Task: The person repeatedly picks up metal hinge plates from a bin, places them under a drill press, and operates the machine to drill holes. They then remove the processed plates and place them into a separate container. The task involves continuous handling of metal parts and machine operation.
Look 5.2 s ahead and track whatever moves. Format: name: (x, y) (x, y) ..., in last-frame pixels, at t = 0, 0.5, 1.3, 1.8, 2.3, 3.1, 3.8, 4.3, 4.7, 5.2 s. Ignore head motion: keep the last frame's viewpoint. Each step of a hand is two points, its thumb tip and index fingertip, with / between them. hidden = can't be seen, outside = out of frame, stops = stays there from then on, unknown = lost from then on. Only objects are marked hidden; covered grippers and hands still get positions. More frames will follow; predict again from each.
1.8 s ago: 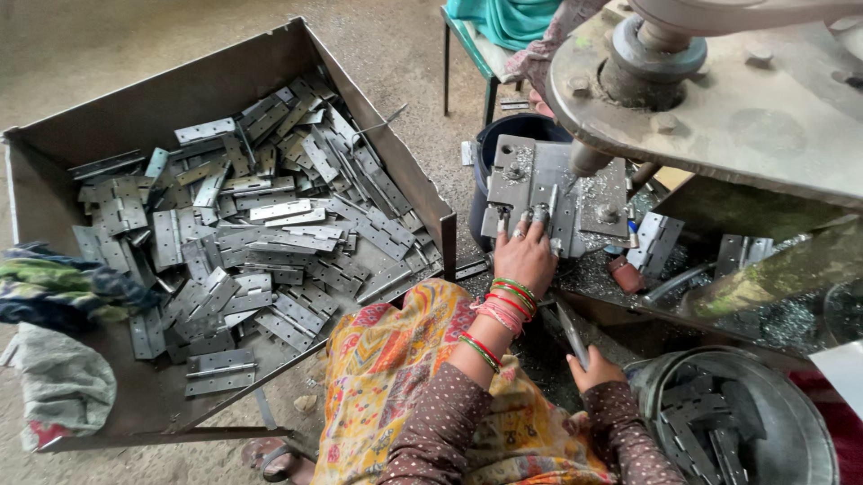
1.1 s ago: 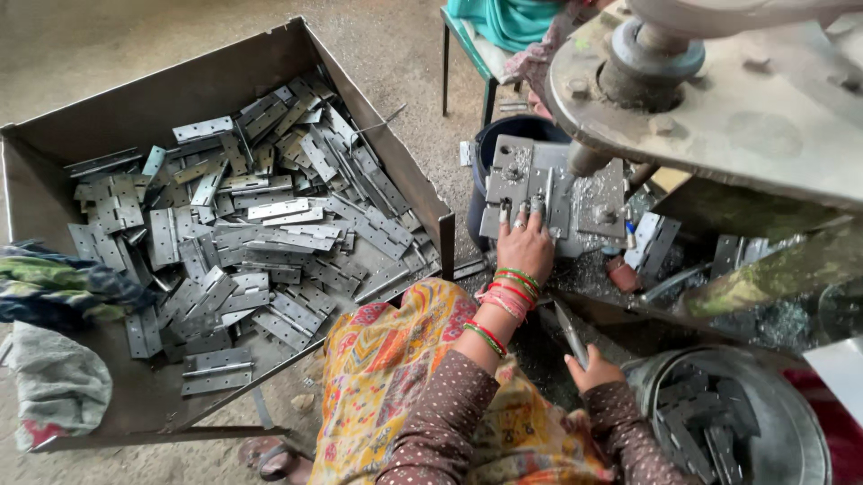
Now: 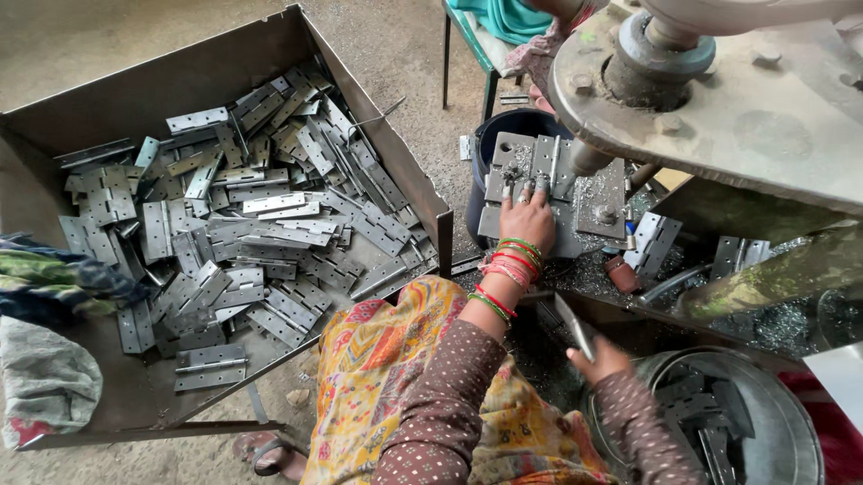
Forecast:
drill press lever handle: (574, 327) (609, 341) (633, 338) (598, 317) (580, 321) (574, 323) (574, 316) (563, 331) (563, 330) (574, 324)
steel hinge plate: (333, 271) (333, 271) (319, 260) (344, 260) (515, 213) (541, 224) (541, 222) (544, 219) (542, 198) (545, 193)
left hand: (546, 214)/(543, 209) (498, 256)/(489, 226) (361, 268)/(324, 258) (356, 266)/(337, 252) (534, 252)/(542, 227) (547, 255)/(531, 241) (533, 247)/(531, 231) (536, 246)/(533, 234) (542, 224)/(535, 211) (541, 225)/(540, 219)
right hand: (566, 349)/(590, 344) (590, 355)/(611, 357) (609, 360)/(628, 367) (591, 343)/(611, 345) (573, 343)/(599, 334) (567, 345)/(594, 340) (569, 342)/(594, 337) (559, 350)/(580, 347) (561, 350)/(578, 351) (569, 350)/(590, 340)

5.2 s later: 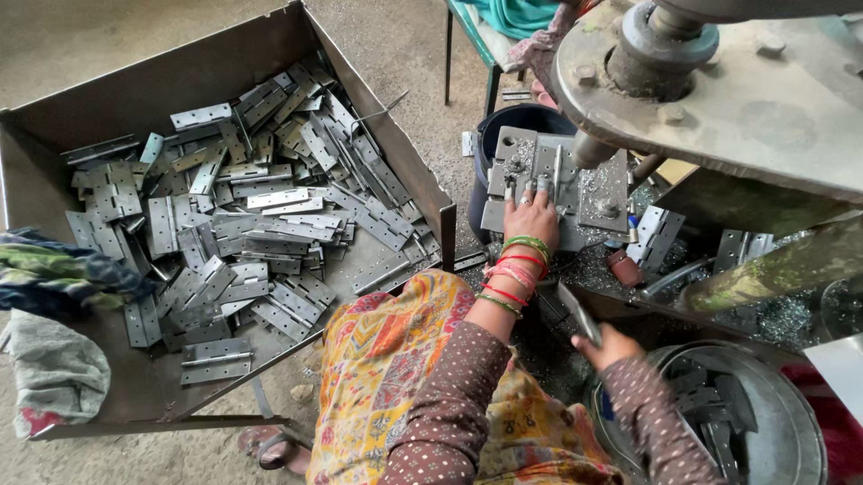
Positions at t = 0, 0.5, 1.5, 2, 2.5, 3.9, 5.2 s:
drill press lever handle: (581, 315) (584, 311) (580, 308) (585, 312) (584, 312) (582, 315) (621, 309)
steel hinge plate: (556, 179) (563, 164) (567, 249) (537, 205) (553, 205) (560, 174) hidden
left hand: (550, 214)/(548, 209) (547, 207)/(548, 201) (559, 274)/(558, 265) (545, 224)/(534, 193) (558, 234)/(545, 214) (553, 215)/(550, 210) (368, 264)/(335, 262)
right hand: (577, 341)/(598, 332) (578, 340)/(601, 338) (577, 324)/(599, 322) (579, 331)/(600, 328) (581, 334)/(604, 322) (576, 337)/(597, 332) (605, 332)/(641, 348)

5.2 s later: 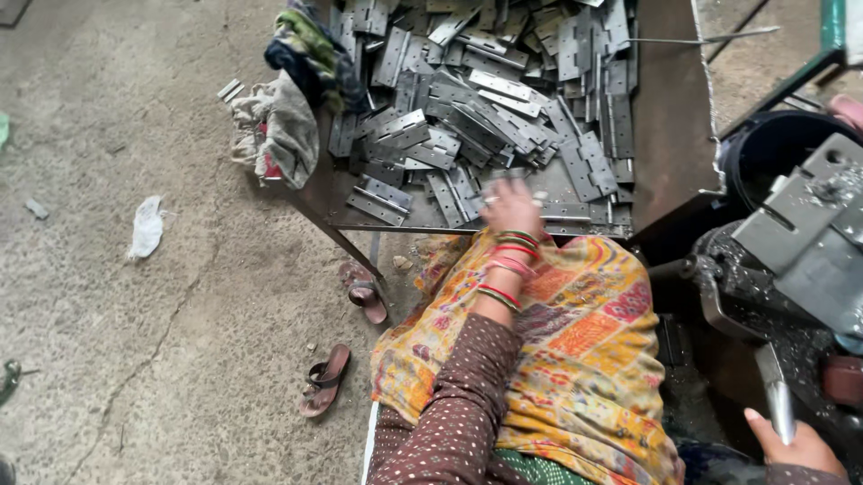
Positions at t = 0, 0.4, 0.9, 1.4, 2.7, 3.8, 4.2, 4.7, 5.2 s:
drill press lever handle: (777, 396) (780, 397) (761, 381) (731, 376) (692, 373) (732, 367) (707, 374) (692, 369) (749, 375)
steel hinge plate: (454, 195) (451, 188) (561, 161) (861, 256) (839, 252) outside outside outside (846, 289)
left hand: (542, 193)/(513, 174) (470, 204)/(439, 188) (549, 168)/(542, 145) (787, 290)/(795, 252) (781, 280)/(782, 263) (804, 255)/(804, 243) (797, 261)/(794, 254) (800, 238)/(794, 238) (767, 321)/(782, 301)
right hand: (739, 404)/(769, 445) (750, 393)/(766, 429) (741, 392)/(747, 410) (715, 388)/(742, 394) (682, 388)/(709, 393) (703, 389)/(728, 406) (687, 387)/(712, 394) (669, 382)/(688, 396) (780, 386)/(805, 392)

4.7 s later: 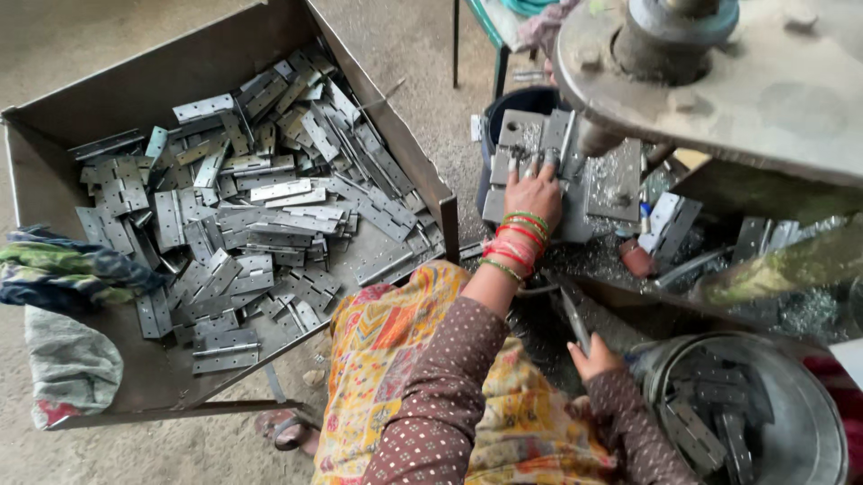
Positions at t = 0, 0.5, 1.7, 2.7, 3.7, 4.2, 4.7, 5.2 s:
drill press lever handle: (574, 319) (593, 310) (593, 310) (581, 322) (594, 309) (586, 319) (585, 324) (639, 307)
steel hinge plate: (564, 144) (567, 233) (565, 218) (563, 209) (564, 182) (565, 170) (563, 155) (563, 155)
left hand: (552, 192)/(552, 193) (559, 273)/(559, 252) (580, 254)/(556, 227) (561, 231)/(554, 215) (562, 221)/(557, 213) (560, 218)/(556, 214) (564, 221)/(560, 228) (352, 268)/(310, 269)
right hand: (565, 343)/(587, 342) (610, 308)/(631, 299) (609, 319)/(623, 310) (580, 340)/(603, 330) (586, 337)/(610, 334) (581, 340)/(604, 333) (577, 350)/(597, 351) (626, 326)/(663, 339)

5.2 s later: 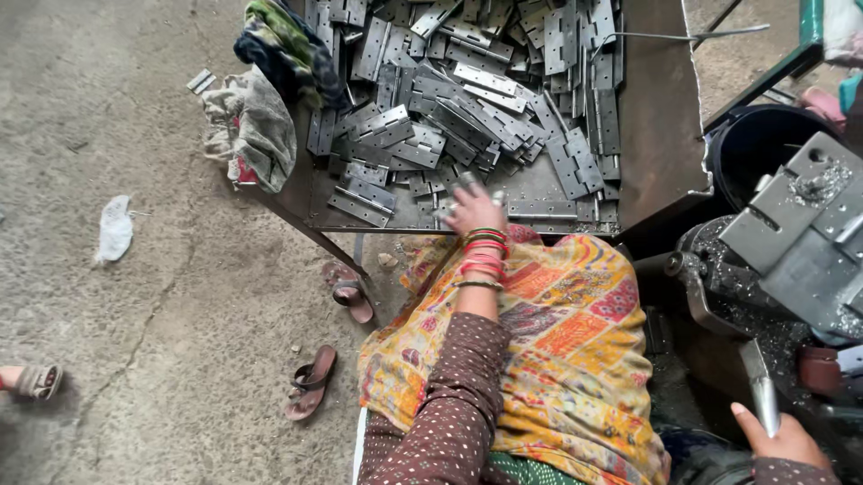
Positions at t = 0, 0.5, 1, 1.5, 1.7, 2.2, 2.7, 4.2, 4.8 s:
drill press lever handle: (760, 391) (761, 392) (761, 384) (716, 361) (713, 358) (716, 361) (666, 369) (686, 365) (691, 365)
steel hinge plate: (458, 179) (457, 183) (469, 181) (661, 170) (769, 214) (792, 274) (790, 253) (814, 220) (824, 201)
left hand: (502, 192)/(465, 172) (471, 198)/(434, 170) (468, 185)/(452, 180) (653, 190)/(647, 143) (726, 245)/(738, 226) (753, 315)/(753, 283) (749, 286)/(748, 263) (758, 254)/(752, 251) (766, 235)/(758, 236)
right hand: (734, 400)/(764, 434) (730, 405)/(756, 437) (732, 398)/(754, 428) (695, 380)/(720, 397) (693, 377)/(717, 393) (693, 377)/(724, 394) (655, 385)/(673, 395) (670, 381)/(691, 393) (672, 378)/(695, 391)

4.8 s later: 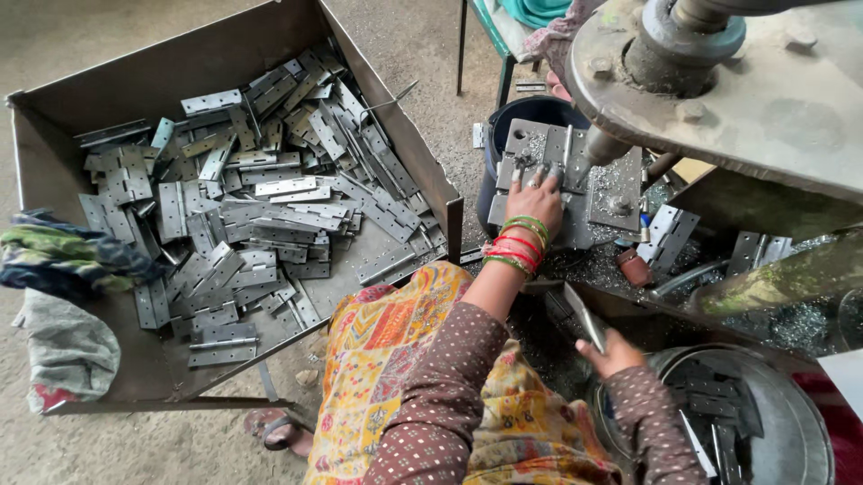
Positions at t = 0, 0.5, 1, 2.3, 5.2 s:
steel hinge plate: (565, 160) (577, 254) (543, 195) (563, 208) hidden
left hand: (554, 200)/(553, 201) (568, 273)/(570, 262) (561, 227)/(549, 200) (553, 241)/(550, 232) (260, 263)/(250, 257)

